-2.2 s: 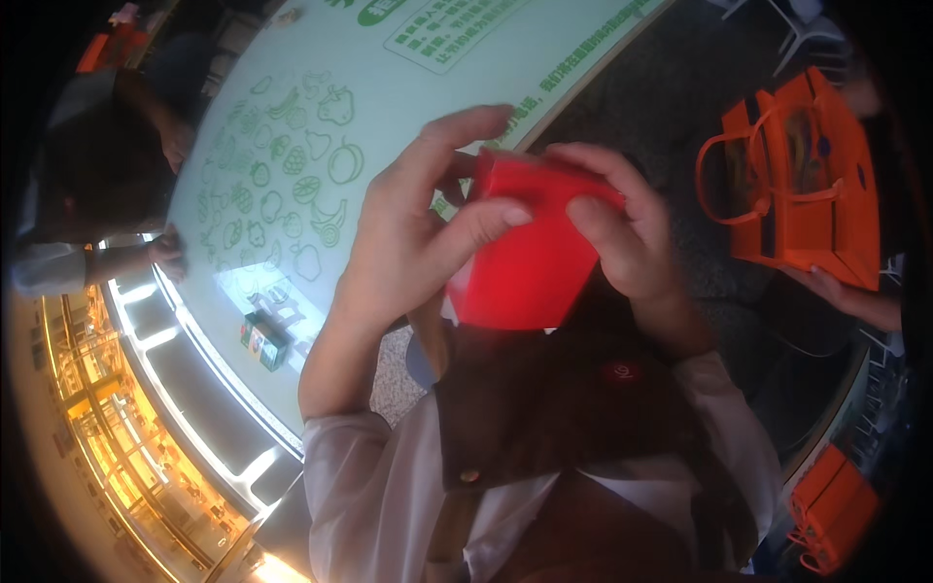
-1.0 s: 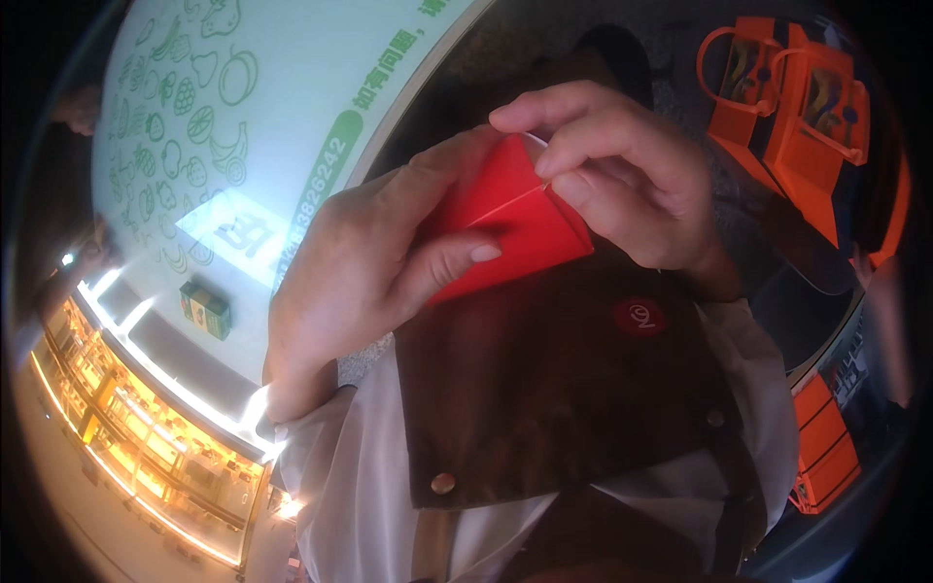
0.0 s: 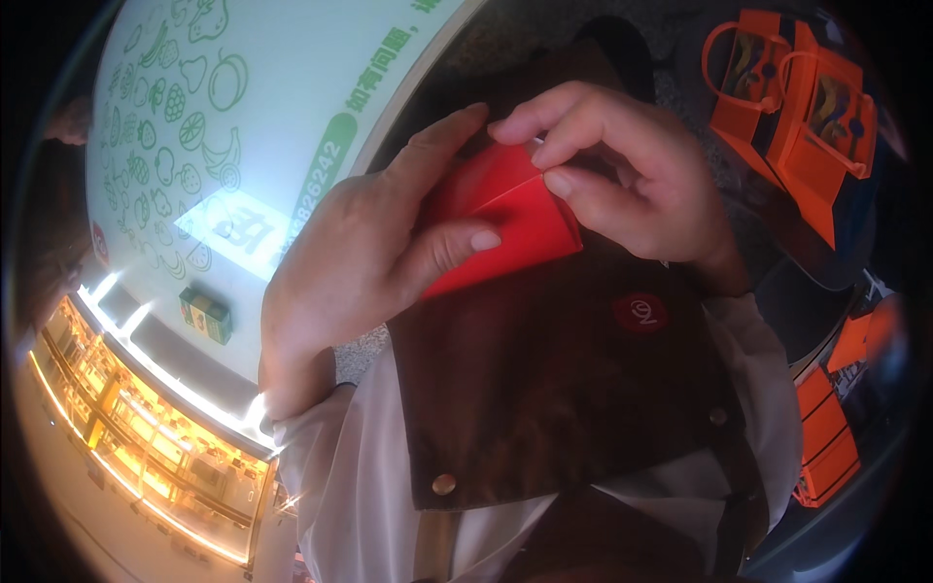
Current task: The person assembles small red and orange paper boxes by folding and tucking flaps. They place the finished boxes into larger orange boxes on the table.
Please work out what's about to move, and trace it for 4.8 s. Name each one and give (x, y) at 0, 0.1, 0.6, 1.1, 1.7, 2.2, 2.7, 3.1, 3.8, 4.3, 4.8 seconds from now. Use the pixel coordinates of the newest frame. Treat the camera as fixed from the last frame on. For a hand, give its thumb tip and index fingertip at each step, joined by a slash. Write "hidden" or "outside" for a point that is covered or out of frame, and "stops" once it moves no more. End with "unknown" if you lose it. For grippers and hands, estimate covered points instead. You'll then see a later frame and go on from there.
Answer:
small folded red paper box: (496, 219) (496, 218) (494, 218) (463, 203) (475, 206) (470, 205) (461, 188) (475, 39) (443, 124) outside outside
left hand: (496, 241)/(462, 109) (498, 239)/(461, 107) (494, 237)/(458, 106) (450, 192)/(422, 102) (459, 197)/(430, 95) (450, 197)/(424, 103) (426, 164)/(394, 69) (373, 137)/(273, 9) (380, 62)/outside (149, 59)/outside (198, 38)/outside
right hand: (556, 179)/(545, 162) (554, 179)/(547, 160) (559, 178)/(552, 164) (539, 180)/(513, 107) (539, 135)/(522, 107) (536, 149)/(520, 123) (540, 150)/(508, 91) (589, 78)/outside (584, 40)/outside (539, 81)/outside (505, 4)/outside

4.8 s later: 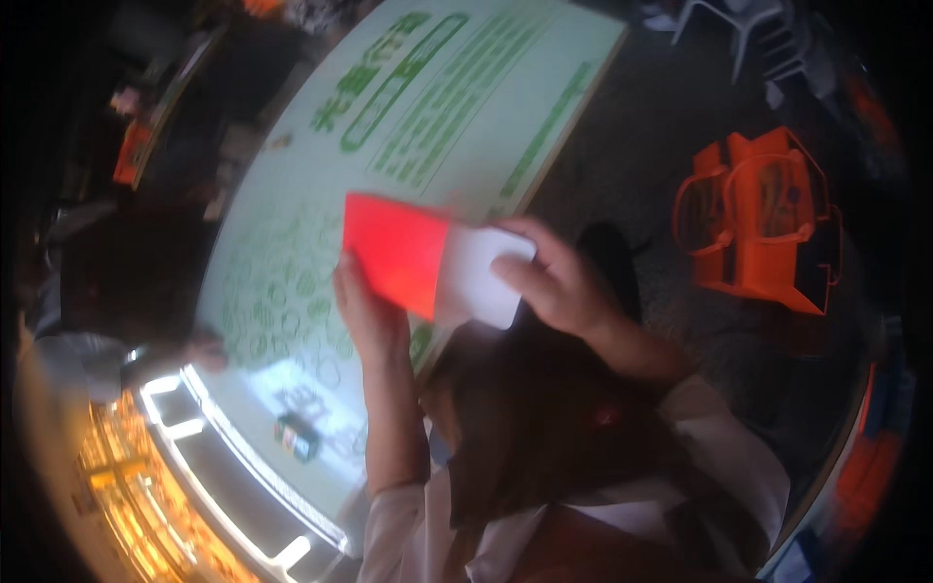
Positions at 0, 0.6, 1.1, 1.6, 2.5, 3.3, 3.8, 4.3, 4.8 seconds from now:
small folded red paper box: (426, 262) (612, 150) (671, 125) (616, 13) (619, 99) (619, 99) (619, 99) hidden hidden
left hand: (343, 254)/(365, 229) (436, 255)/(420, 235) (525, 221)/(520, 191) (525, 228)/(528, 206) (522, 221)/(521, 197) (517, 210)/(511, 192) (530, 203)/(523, 184) (540, 201)/(529, 186) (524, 241)/(517, 217)
right hand: (499, 268)/(487, 226) (636, 219)/(622, 206) (673, 167)/(667, 165) (629, 52)/(628, 51) (626, 95)/(622, 99) (591, 158)/(591, 154) (607, 145)/(607, 141) (593, 185)/(585, 183) (539, 192)/(526, 191)

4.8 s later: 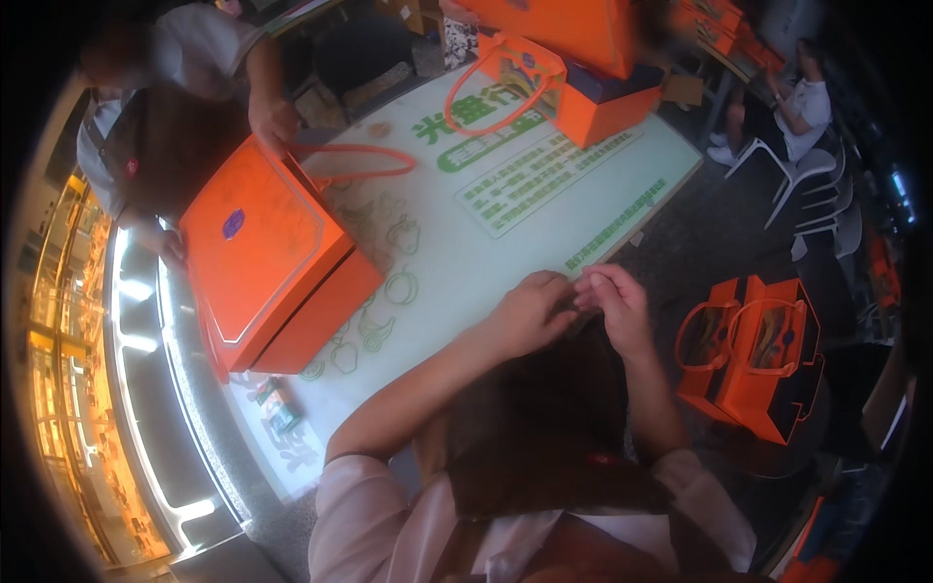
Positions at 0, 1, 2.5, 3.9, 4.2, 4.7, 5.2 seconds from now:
flat red paper box with white flaps: hidden hidden (270, 243) (514, 94) (544, 138) (566, 165) (608, 193)
left hand: (571, 313)/(571, 291) (512, 342)/(514, 328) (611, 325)/(612, 318) (580, 321)/(584, 309) (467, 198)/(444, 153) (529, 232)/(472, 165) (499, 215)/(489, 199)
right hand: (596, 278)/(585, 273) (538, 275)/(527, 272) (259, 233)/(276, 205) (581, 127)/(579, 122) (609, 202)/(608, 188) (574, 241)/(598, 200) (583, 272)/(591, 245)

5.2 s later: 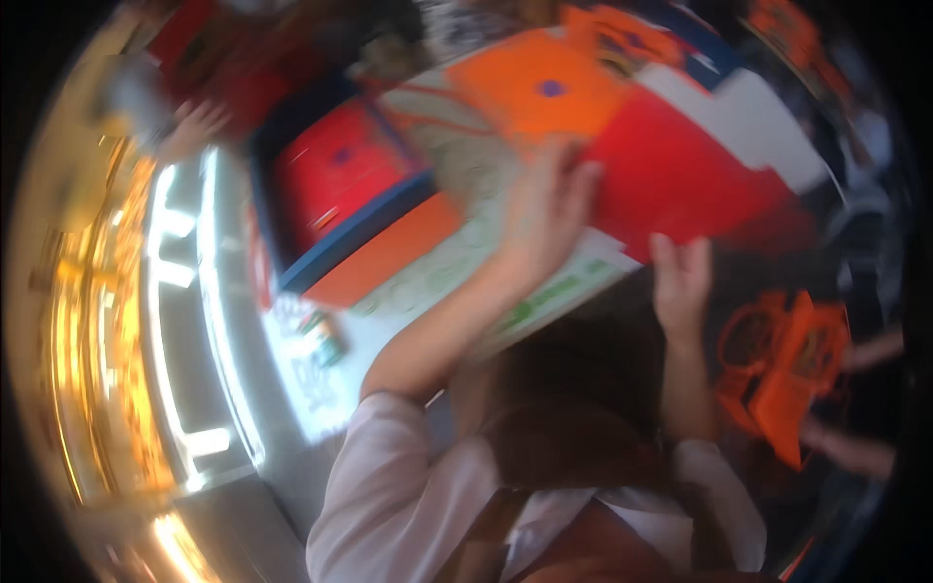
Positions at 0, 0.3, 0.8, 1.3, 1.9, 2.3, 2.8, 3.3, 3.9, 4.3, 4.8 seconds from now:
flat red paper box with white flaps: (692, 168) (656, 156) (669, 204) (702, 250) (675, 246) (671, 216) (657, 231) (644, 191) (629, 194) (612, 184) (598, 157)
left hand: (589, 169)/(579, 152) (568, 166)/(565, 158) (570, 176)/(568, 161) (635, 320)/(656, 239) (618, 330)/(641, 189) (619, 298)/(625, 176) (626, 313)/(641, 163) (617, 271)/(609, 153) (615, 287)/(605, 147) (601, 230)/(589, 156) (575, 182)/(566, 143)
right hand: (658, 242)/(668, 217) (716, 231)/(737, 202) (701, 240)/(713, 225) (696, 283)/(709, 238) (676, 312)/(700, 273) (670, 284)/(698, 250) (665, 279)/(693, 245) (653, 257)/(676, 225) (652, 260)/(679, 229) (646, 246)/(671, 219) (630, 207)/(643, 162)

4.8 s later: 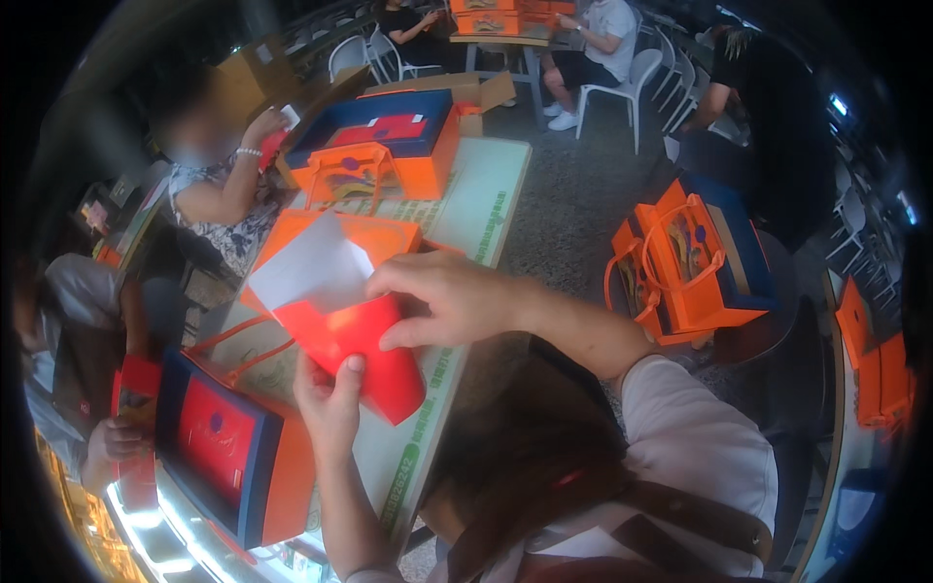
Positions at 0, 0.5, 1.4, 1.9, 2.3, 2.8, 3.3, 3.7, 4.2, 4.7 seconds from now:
flat red paper box with white flaps: (350, 324) (358, 329) (366, 315) (378, 304) (422, 321) (385, 328) (383, 276) (387, 265) (442, 284) (417, 313)
left hand: (352, 353)/(331, 324) (353, 352)/(327, 329) (369, 354)/(347, 326) (368, 350)/(353, 326) (401, 359)/(390, 332) (350, 355)/(338, 322) (378, 353)/(362, 326) (399, 356)/(385, 332) (427, 364)/(416, 350) (399, 358)/(387, 332)
right hand: (393, 346)/(378, 302) (378, 366)/(373, 238) (410, 345)/(401, 268) (423, 314)/(405, 285) (457, 288)/(437, 275) (436, 360)/(416, 330) (446, 351)/(422, 326) (455, 335)/(433, 311) (483, 300)/(464, 274) (460, 339)/(440, 310)

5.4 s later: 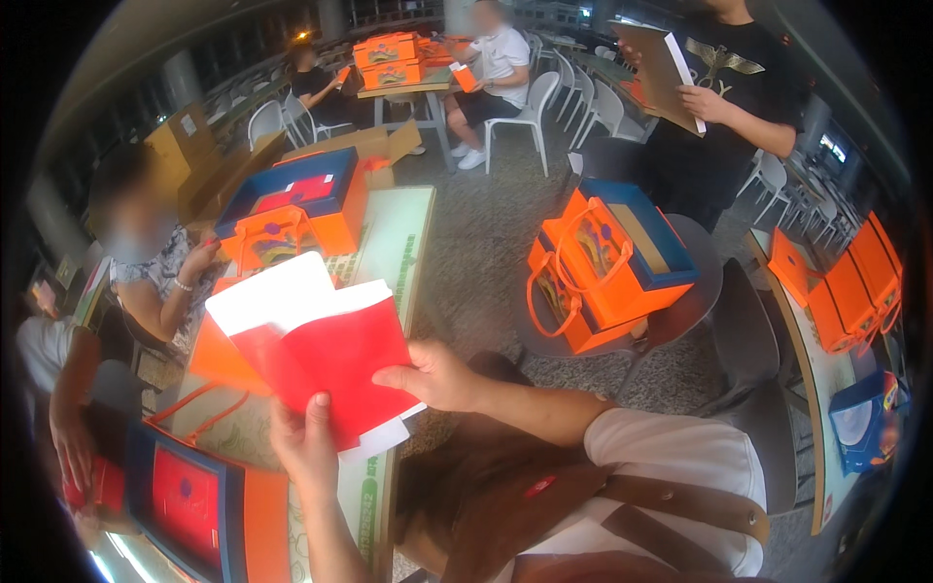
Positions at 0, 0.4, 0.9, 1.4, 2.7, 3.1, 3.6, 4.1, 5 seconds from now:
flat red paper box with white flaps: (324, 357) (320, 385) (329, 391) (308, 392) (365, 380) (378, 391) (448, 401) (403, 378) (375, 326)
left hand: (321, 392)/(305, 376) (291, 402)/(280, 379) (277, 401)/(274, 377) (257, 400)/(250, 376) (200, 552)/(154, 494) (235, 571)/(167, 508) (168, 566)/(95, 493) (258, 544)/(144, 481) (350, 391)/(292, 364)
right hand: (379, 380)/(362, 363) (380, 403)/(360, 386) (379, 413)/(363, 402) (378, 422)/(368, 412) (424, 413)/(411, 404) (437, 417)/(423, 410) (490, 429)/(480, 419) (450, 407)/(441, 401) (423, 383)/(411, 370)

